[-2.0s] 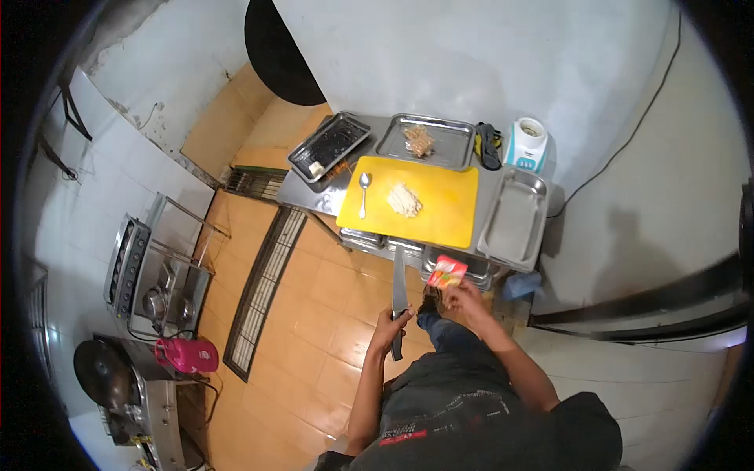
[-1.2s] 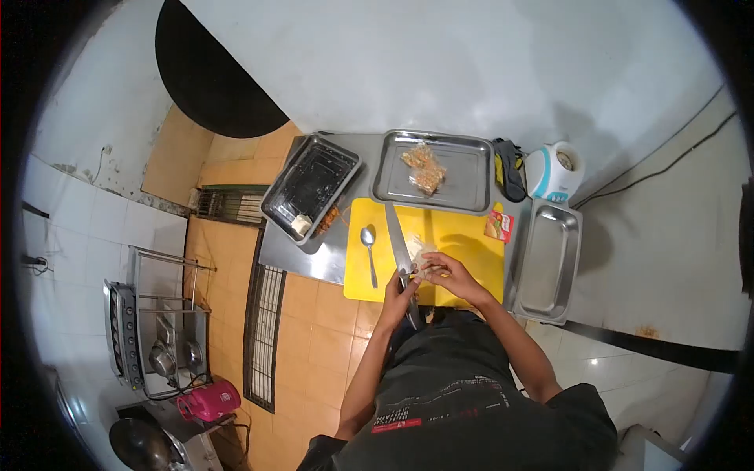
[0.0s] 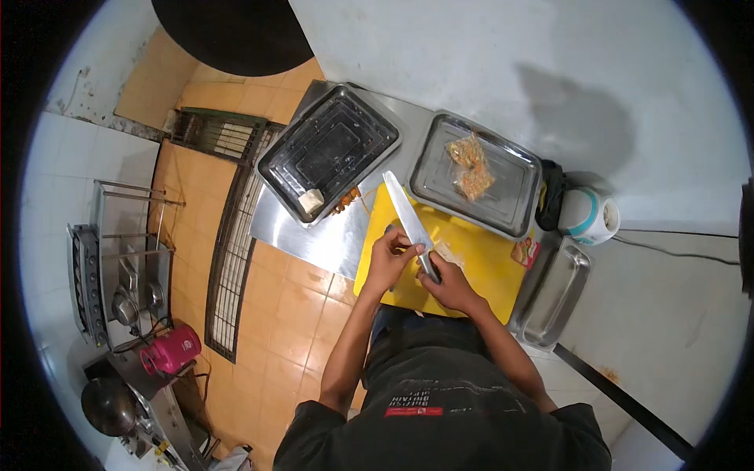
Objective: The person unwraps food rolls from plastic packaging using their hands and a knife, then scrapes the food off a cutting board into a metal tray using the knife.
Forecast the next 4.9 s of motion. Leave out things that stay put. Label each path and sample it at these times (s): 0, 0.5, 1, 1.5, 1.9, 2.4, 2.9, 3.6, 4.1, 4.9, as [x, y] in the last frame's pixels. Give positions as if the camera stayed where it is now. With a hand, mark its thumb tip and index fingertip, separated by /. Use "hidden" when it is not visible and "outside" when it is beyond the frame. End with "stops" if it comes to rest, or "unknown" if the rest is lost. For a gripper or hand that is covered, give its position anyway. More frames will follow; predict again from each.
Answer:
large kitchen knife: [412, 226] [441, 248] [457, 276] [562, 317] [528, 242] [447, 223] [450, 238] [459, 246] [471, 250] [452, 236]
left hand: [421, 246]/[417, 241] [445, 254]/[438, 258] [440, 245]/[437, 253] [408, 218]/[409, 218] [391, 223]/[402, 238] [468, 250]/[448, 226] [450, 243]/[446, 250] [456, 250]/[453, 250] [461, 255]/[464, 244] [459, 255]/[447, 258]
right hand: [421, 277]/[426, 266] [458, 300]/[459, 280] [474, 327]/[473, 303] [559, 302]/[560, 295] [501, 273]/[497, 276] [447, 283]/[458, 272] [450, 294]/[462, 282] [459, 302]/[466, 288] [471, 301]/[474, 290] [450, 288]/[457, 276]

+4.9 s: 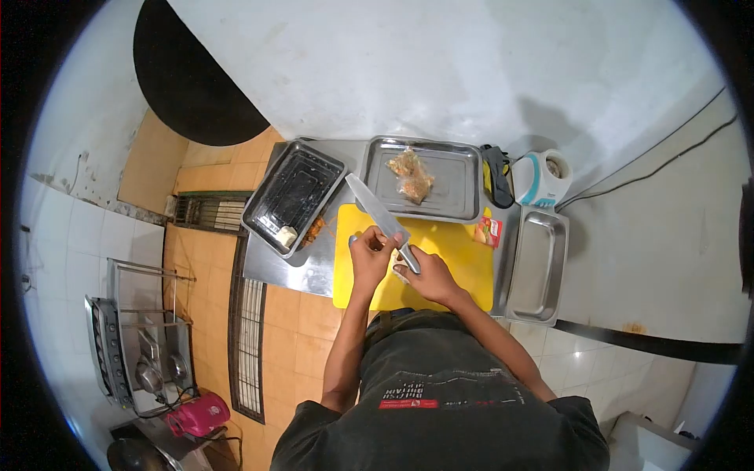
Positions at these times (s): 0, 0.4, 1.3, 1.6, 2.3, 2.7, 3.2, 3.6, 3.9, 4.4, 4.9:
large kitchen knife: [386, 223] [393, 227] [385, 227] [387, 227] [383, 231] [382, 230] [389, 229] [392, 226] [410, 223] [422, 224] [435, 230]
left hand: [396, 236]/[387, 243] [395, 230]/[392, 245] [387, 231]/[388, 248] [408, 242]/[398, 242] [377, 227]/[383, 252] [365, 222]/[383, 252] [380, 225]/[390, 250] [398, 241]/[399, 249] [392, 245]/[399, 245] [373, 233]/[382, 242] [369, 230]/[382, 231]
right hand: [397, 268]/[406, 259] [402, 274]/[409, 264] [394, 275]/[402, 263] [396, 274]/[405, 262] [396, 274]/[408, 261] [399, 274]/[410, 263] [402, 274]/[408, 263] [399, 273]/[406, 263] [405, 268]/[411, 260] [418, 273]/[421, 270] [425, 272]/[427, 276]

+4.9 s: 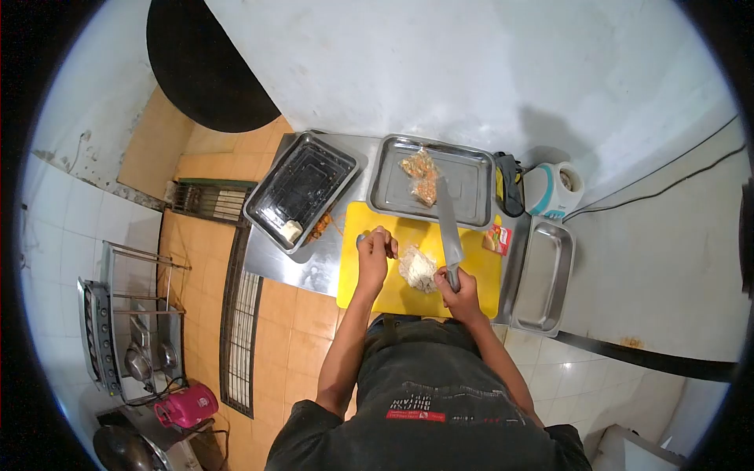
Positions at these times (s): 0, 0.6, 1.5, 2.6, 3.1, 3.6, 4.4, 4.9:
large kitchen knife: [450, 235] [441, 244] [445, 271] [452, 284] [448, 287] [456, 286] [475, 311] [489, 362]
left hand: [383, 231]/[396, 233] [387, 235]/[393, 245] [409, 244]/[408, 234] [408, 241]/[406, 233] [406, 241]/[405, 232] [413, 250]/[410, 240] [435, 327]/[428, 315] [458, 394]/[447, 381]
right hand: [438, 277]/[439, 281] [441, 280]/[448, 278] [456, 301]/[462, 297] [462, 312]/[463, 308] [459, 313]/[461, 314] [463, 309]/[459, 322] [477, 345]/[480, 340] [494, 386]/[499, 376]

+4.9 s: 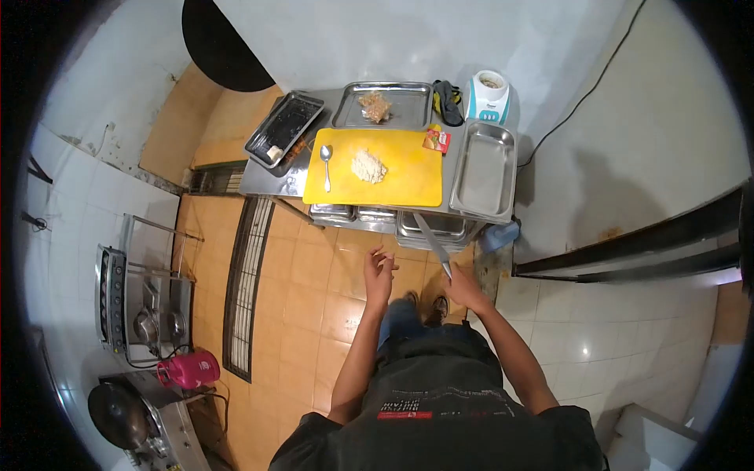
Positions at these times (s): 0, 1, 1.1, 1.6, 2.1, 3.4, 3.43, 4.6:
large kitchen knife: [437, 247] [588, 373] [602, 378] [616, 386] [649, 410] outside outside hidden
left hand: [390, 255]/[382, 246] [570, 347]/[570, 350] [587, 362]/[587, 362] [618, 366]/[615, 368] [666, 392]/[664, 392] outside outside unknown
right hand: [445, 276]/[452, 267] [576, 386]/[577, 395] [592, 389]/[591, 398] [609, 396]/[605, 403] [641, 415]/[636, 423] outside outside unknown

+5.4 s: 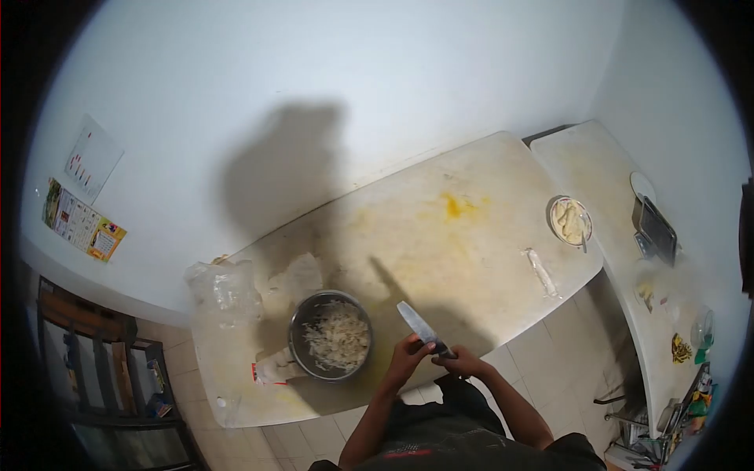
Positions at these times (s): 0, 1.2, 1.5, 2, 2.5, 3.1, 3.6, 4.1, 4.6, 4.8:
large kitchen knife: [424, 330] [567, 317] [610, 263] [617, 272] [616, 270] [628, 290] [648, 305] [656, 313] [654, 324] [657, 326]
left hand: [432, 347]/[432, 340] [575, 319]/[572, 320] [620, 272]/[616, 268] [626, 248]/[625, 248] [628, 277]/[621, 280] [645, 272]/[643, 269] [660, 311]/[656, 308] [665, 315]/[664, 313] [668, 307]/[667, 306] [667, 304]/[667, 302]
right hand: [434, 359]/[452, 369] [585, 333]/[588, 338] [620, 279]/[622, 288] [627, 288]/[627, 293] [626, 288]/[625, 294] [632, 308]/[633, 314] [653, 323]/[649, 332] [660, 331]/[657, 340] [660, 338]/[656, 345] [661, 341]/[657, 347]

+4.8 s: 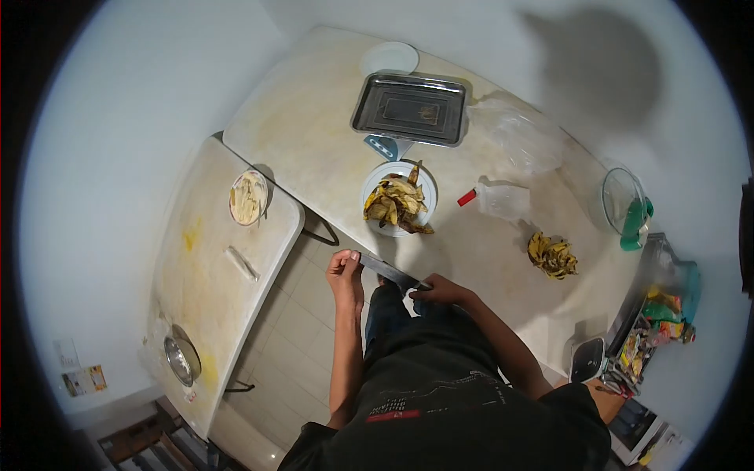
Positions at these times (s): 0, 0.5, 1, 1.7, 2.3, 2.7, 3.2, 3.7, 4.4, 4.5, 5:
large kitchen knife: [395, 274] [415, 249] [307, 255] [286, 263] [318, 254] [368, 246] [405, 249] [391, 247] [379, 260] [373, 253] [427, 232]
long clear plastic wrapper: [242, 263] [242, 263] [242, 263] [241, 255] [296, 255] [359, 246] [394, 253] [395, 255] [376, 259] [376, 258] [372, 250]
left hand: [355, 255]/[350, 253] [371, 233]/[374, 230] [243, 264]/[255, 271] [243, 262]/[233, 253] [286, 249]/[295, 252] [354, 254]/[360, 241] [395, 259]/[396, 242] [396, 244]/[393, 236] [365, 250]/[370, 245] [364, 246]/[369, 240] [374, 243]/[367, 234]
right hand: [411, 298]/[421, 302] [414, 279]/[422, 289] [323, 278]/[337, 278] [291, 285]/[303, 293] [327, 280]/[341, 282] [385, 269]/[396, 268] [425, 267]/[437, 271] [414, 275]/[419, 271] [419, 244]/[421, 239] [409, 259]/[410, 250] [424, 247]/[431, 252]

